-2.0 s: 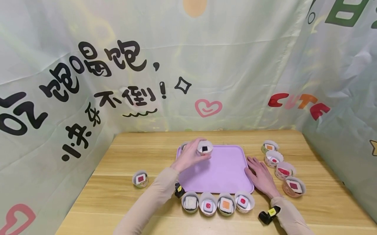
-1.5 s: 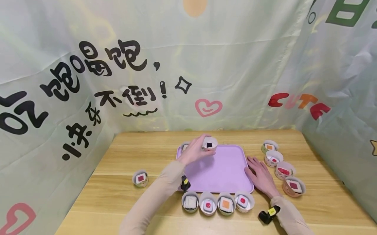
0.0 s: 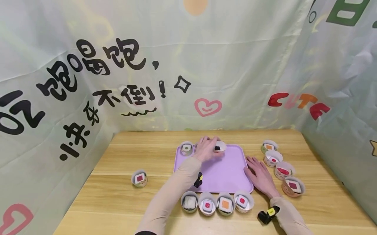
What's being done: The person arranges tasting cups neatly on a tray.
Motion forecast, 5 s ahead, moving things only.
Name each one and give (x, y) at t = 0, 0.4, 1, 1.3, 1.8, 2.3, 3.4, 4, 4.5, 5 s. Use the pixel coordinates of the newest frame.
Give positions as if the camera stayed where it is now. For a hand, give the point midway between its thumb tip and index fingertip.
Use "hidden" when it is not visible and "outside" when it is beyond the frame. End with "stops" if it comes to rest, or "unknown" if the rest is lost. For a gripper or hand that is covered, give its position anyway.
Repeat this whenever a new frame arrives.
left hand: (225, 148) (224, 148) (224, 147) (223, 147) (220, 147) (211, 146) (174, 144) (157, 157) (151, 169) (150, 176)

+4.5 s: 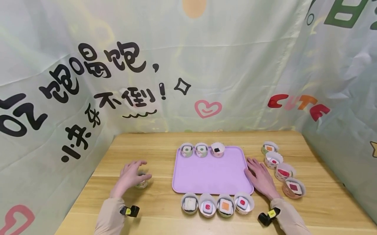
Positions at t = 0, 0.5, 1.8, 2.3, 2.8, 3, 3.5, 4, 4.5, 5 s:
green cup with dark-red-centered sushi: (141, 182) (141, 179) (144, 178) (147, 177) (152, 172) (154, 170) (158, 165) (165, 162) (173, 159) (184, 156)
left hand: (151, 170) (151, 178) (150, 180) (153, 180) (158, 173) (160, 171) (164, 167) (171, 163) (179, 160) (191, 156)

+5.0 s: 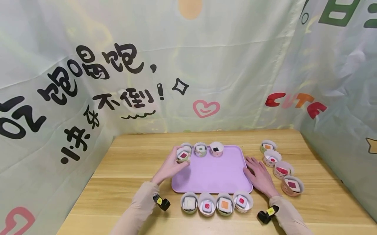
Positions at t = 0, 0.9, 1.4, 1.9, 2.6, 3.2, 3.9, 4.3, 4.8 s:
green cup with dark-red-centered sushi: (183, 155) (196, 145) (205, 140) (215, 139) (227, 141) (234, 146) (234, 152) stops
left hand: (190, 155) (203, 145) (212, 141) (222, 141) (233, 142) (239, 146) (239, 149) (238, 148) (238, 146)

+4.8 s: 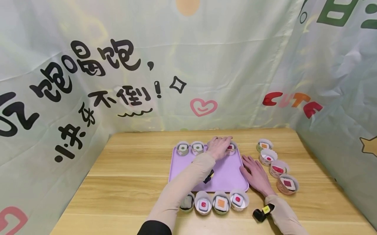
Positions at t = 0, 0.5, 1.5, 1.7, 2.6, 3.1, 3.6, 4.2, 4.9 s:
left hand: (235, 145) (234, 145) (225, 147) (222, 148) (175, 158) (173, 166) (175, 169) (175, 169) unknown

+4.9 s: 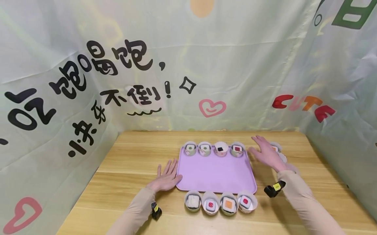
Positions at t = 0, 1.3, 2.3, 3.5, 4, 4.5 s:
green cup with orange-centered sushi: (275, 148) (275, 148) (273, 146) (268, 139) (262, 136) (251, 133)
right hand: (254, 143) (272, 142) (272, 147) (267, 142) (261, 137) (251, 133)

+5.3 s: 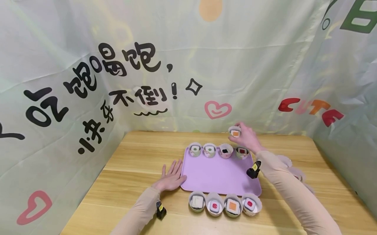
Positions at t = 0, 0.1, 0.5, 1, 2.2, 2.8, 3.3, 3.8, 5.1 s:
green cup with orange-centered sushi: (235, 133) (233, 133) (222, 136) (210, 142) (196, 162) (195, 164) (196, 163) stops
right hand: (236, 133) (233, 134) (221, 137) (209, 142) (195, 162) (195, 163) (197, 162) stops

